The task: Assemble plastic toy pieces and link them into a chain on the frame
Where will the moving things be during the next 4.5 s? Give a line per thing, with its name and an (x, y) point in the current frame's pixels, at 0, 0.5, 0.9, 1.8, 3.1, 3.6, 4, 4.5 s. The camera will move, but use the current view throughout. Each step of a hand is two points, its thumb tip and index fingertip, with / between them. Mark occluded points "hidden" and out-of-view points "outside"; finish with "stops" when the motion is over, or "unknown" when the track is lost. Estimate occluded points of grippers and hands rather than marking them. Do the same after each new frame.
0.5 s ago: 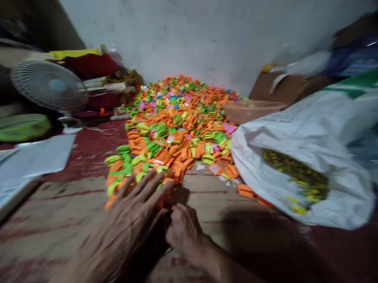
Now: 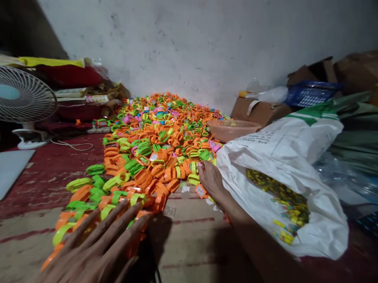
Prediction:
yellow toy watch: hidden (192, 182) (192, 186) (199, 246) outside outside outside outside
small yellow beaded toy piece: hidden hidden hidden hidden (222, 267) outside outside outside
right hand: (199, 167)/(199, 167) (200, 170)/(200, 168) (196, 178)/(195, 164) unknown

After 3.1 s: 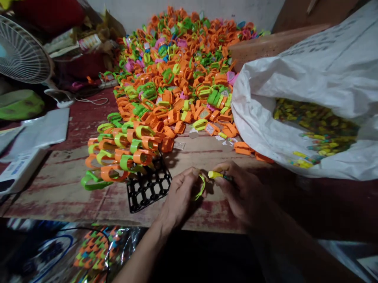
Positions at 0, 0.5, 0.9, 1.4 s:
yellow toy watch: (200, 187) (200, 195) (202, 194) (207, 197)
small yellow beaded toy piece: (216, 175) (216, 187) (216, 186) (218, 190)
left hand: (201, 170)/(203, 188) (205, 182)/(206, 202) (207, 180)/(206, 199) (211, 180)/(208, 201)
right hand: (217, 178)/(212, 177) (217, 187)/(211, 189) (217, 187)/(211, 189) (220, 191)/(214, 196)

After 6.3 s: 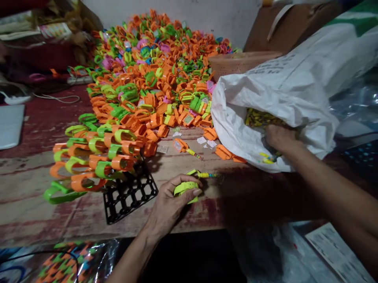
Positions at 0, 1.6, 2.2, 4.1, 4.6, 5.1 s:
black plastic grid frame with toy watches: (121, 177) (121, 177) (121, 174) (90, 188) (122, 179) (130, 173)
yellow toy watch: (190, 174) (190, 174) (190, 174) (190, 174) (157, 182) (160, 179)
yellow toy watch: (186, 191) (172, 192) (156, 167) (137, 147) stops
small yellow beaded toy piece: (204, 175) (204, 175) (204, 175) (204, 175) (178, 181) (178, 183)
left hand: (203, 189)/(199, 186) (193, 197)/(194, 200) (139, 198)/(142, 186) (148, 213)/(159, 203) (115, 201)/(113, 191) (134, 191)/(130, 187)

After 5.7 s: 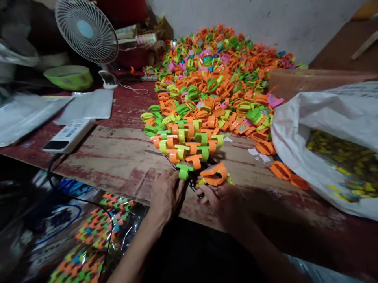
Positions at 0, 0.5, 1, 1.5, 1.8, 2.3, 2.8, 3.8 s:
black plastic grid frame with toy watches: (195, 161) (190, 162) (191, 166) (192, 162) (189, 162) (192, 161) (189, 160) (210, 165)
orange toy watch: (214, 175) (206, 179) (201, 178) (200, 179) (200, 179) (198, 178) (197, 177) (202, 177)
left hand: (182, 178)/(183, 181) (184, 175)/(188, 175) (184, 173)/(187, 181) (180, 179)/(184, 177) (168, 174)/(162, 158) (173, 166)/(176, 164) (173, 176)/(163, 159) (194, 169)/(199, 138)
right hand: (201, 189)/(197, 198) (199, 184)/(199, 190) (198, 182)/(197, 188) (194, 184)/(195, 190) (196, 184)/(191, 183) (196, 181)/(195, 186) (194, 183)/(189, 185) (239, 191)/(235, 196)

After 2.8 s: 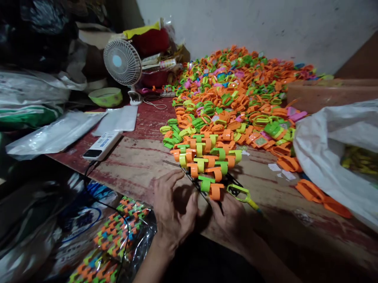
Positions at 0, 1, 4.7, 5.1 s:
black plastic grid frame with toy watches: (208, 173) (218, 178) (207, 175) (207, 175)
yellow toy watch: (237, 193) (236, 193) hidden (199, 176)
orange toy watch: (216, 191) (184, 176) stops
yellow toy watch: hidden hidden (258, 188) (283, 228)
small yellow beaded toy piece: hidden hidden (352, 191) (310, 218)
left hand: (194, 188)/(186, 171) (215, 182)/(221, 154) (277, 201)/(244, 170) (314, 248)/(296, 223)
right hand: (212, 196)/(206, 198) (260, 210)/(257, 215) (374, 186)/(327, 175) (330, 217)/(308, 218)

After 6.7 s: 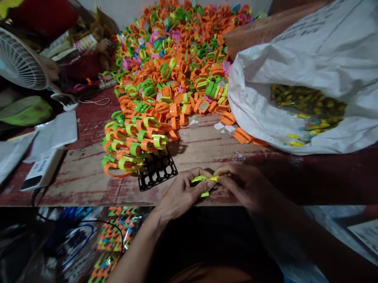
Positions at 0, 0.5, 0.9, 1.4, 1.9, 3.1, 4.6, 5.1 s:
yellow toy watch: (201, 185) (195, 176) (196, 179) (201, 180) (199, 181) (207, 180) (213, 178) (212, 178)
small yellow beaded toy piece: (214, 178) (210, 185) (214, 186) (220, 183) (215, 184) hidden hidden (227, 179)
left hand: (227, 185)/(216, 185) (200, 188)/(197, 172) (205, 189)/(201, 164) (205, 178)/(207, 176) (201, 176)/(203, 171) (212, 181)/(213, 189) (220, 180)/(217, 189) (216, 179)/(216, 188)
right hand: (221, 177)/(216, 181) (206, 188)/(210, 194) (213, 188)/(215, 189) (210, 184)/(209, 183) (209, 185)/(208, 187) (220, 185)/(214, 184) (222, 177)/(221, 181) (219, 177)/(220, 183)

